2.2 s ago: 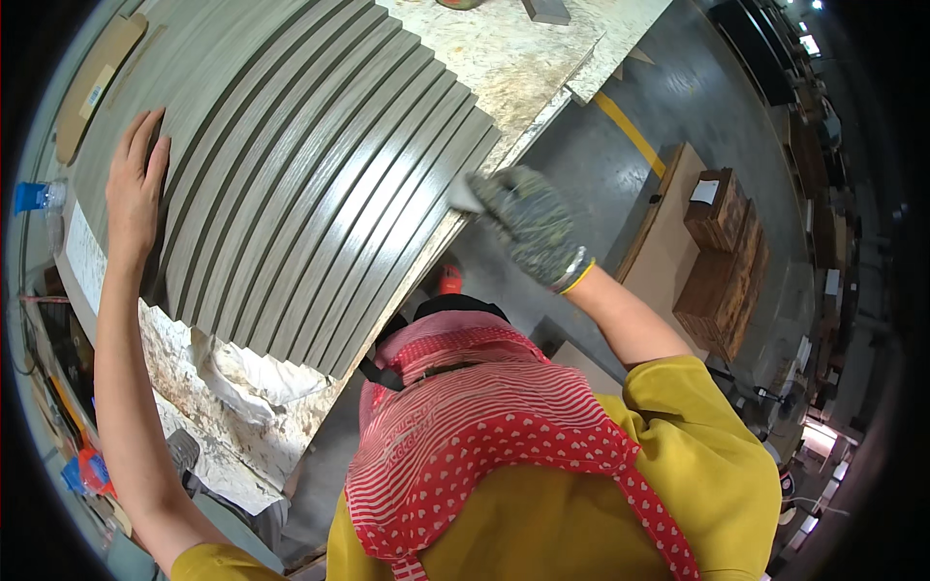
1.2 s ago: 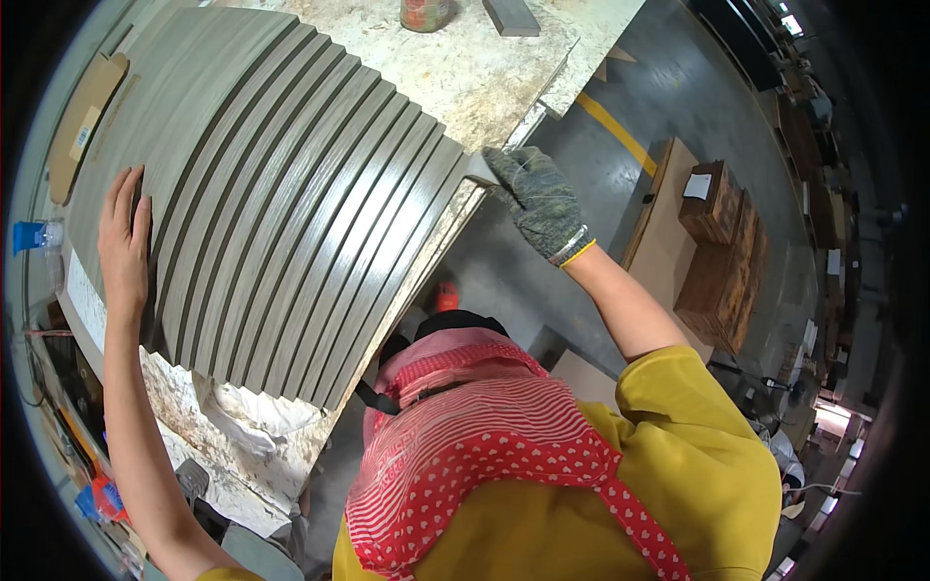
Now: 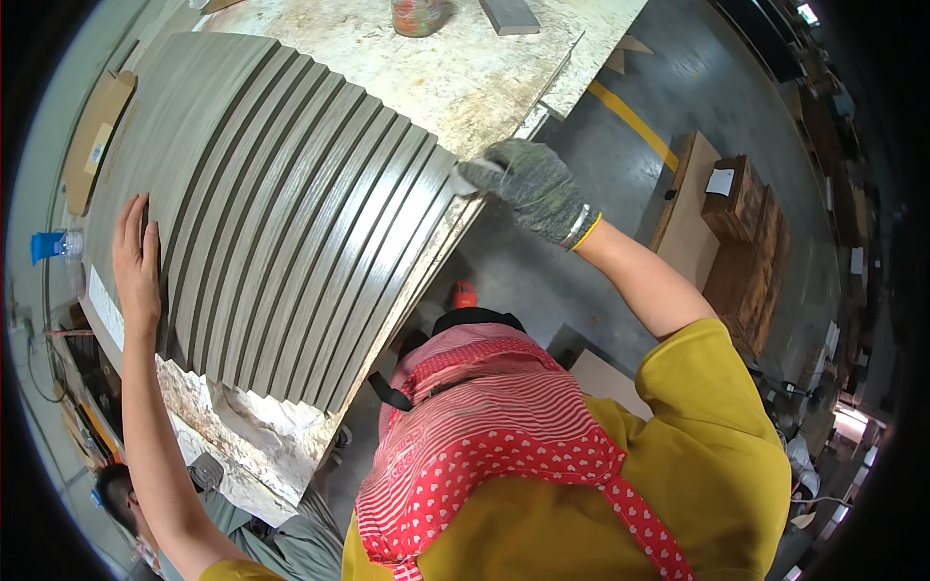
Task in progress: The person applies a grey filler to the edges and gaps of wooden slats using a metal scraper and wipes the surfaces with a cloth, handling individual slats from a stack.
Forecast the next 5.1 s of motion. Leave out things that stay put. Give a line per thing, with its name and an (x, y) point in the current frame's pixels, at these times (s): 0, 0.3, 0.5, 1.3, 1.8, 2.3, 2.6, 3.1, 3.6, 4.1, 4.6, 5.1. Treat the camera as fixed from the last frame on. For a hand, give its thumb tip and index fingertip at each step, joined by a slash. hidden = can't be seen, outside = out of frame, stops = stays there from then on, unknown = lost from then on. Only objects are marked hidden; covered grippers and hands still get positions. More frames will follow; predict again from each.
grey sanding sponge: (465, 179) (469, 174) (464, 180) (466, 179) (502, 145) (443, 278) (405, 311) (389, 356) (393, 335) (408, 300) (375, 371) (380, 370)
right hand: (492, 186)/(467, 168) (498, 177)/(470, 162) (492, 185)/(463, 171) (498, 182)/(468, 167) (522, 162)/(507, 129) (454, 298)/(449, 255) (421, 329)/(414, 286) (406, 370)/(398, 333) (399, 364)/(384, 327) (413, 323)/(414, 280) (391, 390)/(373, 363) (390, 393)/(370, 363)

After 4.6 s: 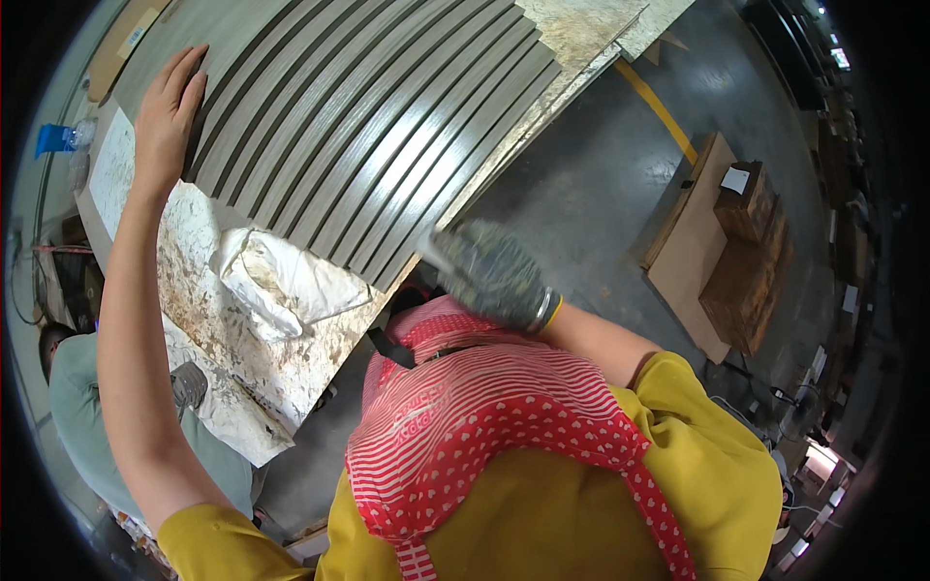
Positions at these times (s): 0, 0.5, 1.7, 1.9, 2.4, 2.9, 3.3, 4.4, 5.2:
grey sanding sponge: (434, 251) (445, 246) (402, 307) (406, 304) (454, 212) (499, 156) (497, 154) (248, 387) hidden
right hand: (448, 278)/(436, 240) (450, 277)/(437, 235) (426, 331)/(405, 291) (427, 319)/(408, 279) (476, 236)/(468, 190) (510, 188)/(501, 146) (522, 179)/(510, 139) (289, 380)/(268, 371) (268, 382)/(239, 364)

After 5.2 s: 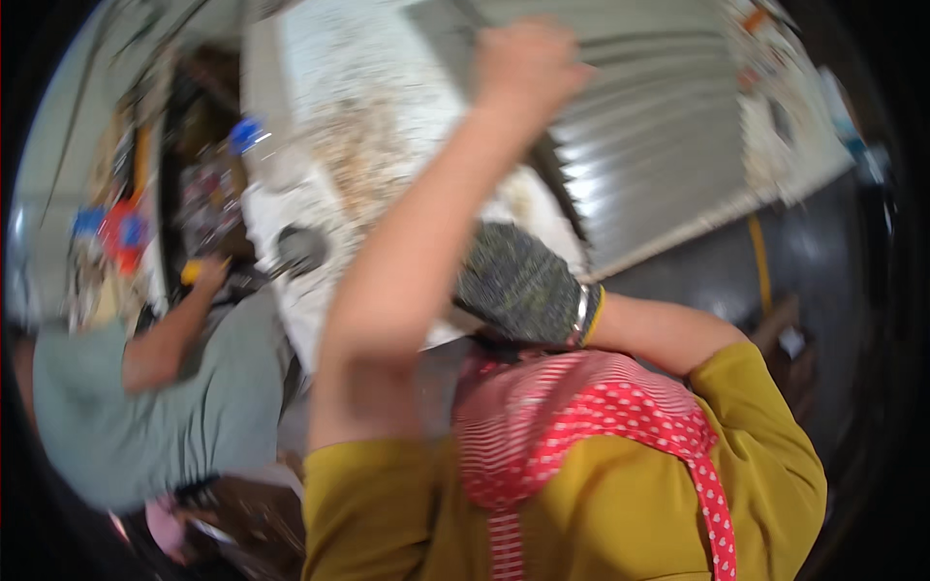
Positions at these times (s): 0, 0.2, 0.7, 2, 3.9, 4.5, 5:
stained white cloth: (535, 211) (478, 221) (666, 211) (664, 253) (645, 258) (730, 210) (778, 212)
left hand: (589, 76)/(564, 42) (561, 62)/(543, 29) (559, 68)/(557, 40) (560, 64)/(569, 27) (547, 62)/(562, 27) (539, 61)/(560, 27) (615, 94)/(626, 72)
right hand: (457, 291)/(434, 258) (489, 230)/(478, 187) (660, 250)/(694, 207) (661, 249)/(668, 225) (647, 265)/(650, 239) (734, 219)/(742, 191) (792, 209)/(788, 191)

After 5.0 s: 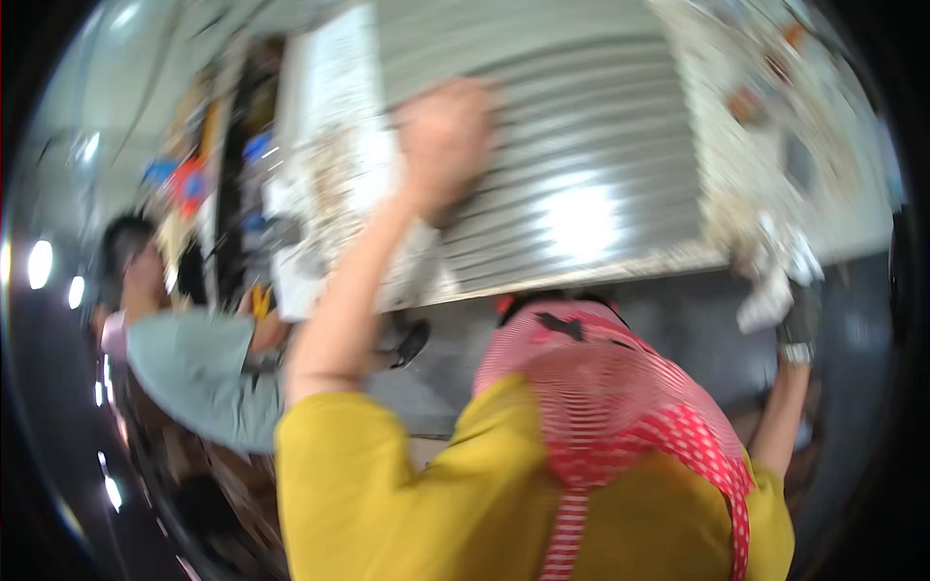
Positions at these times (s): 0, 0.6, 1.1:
stained white cloth: (770, 273) (665, 238) (610, 272)
left hand: (486, 130)/(498, 105) (620, 244)/(629, 224) (608, 230)/(635, 234)
right hand: (784, 273)/(784, 248) (705, 204)/(708, 156) (786, 211)/(785, 180)

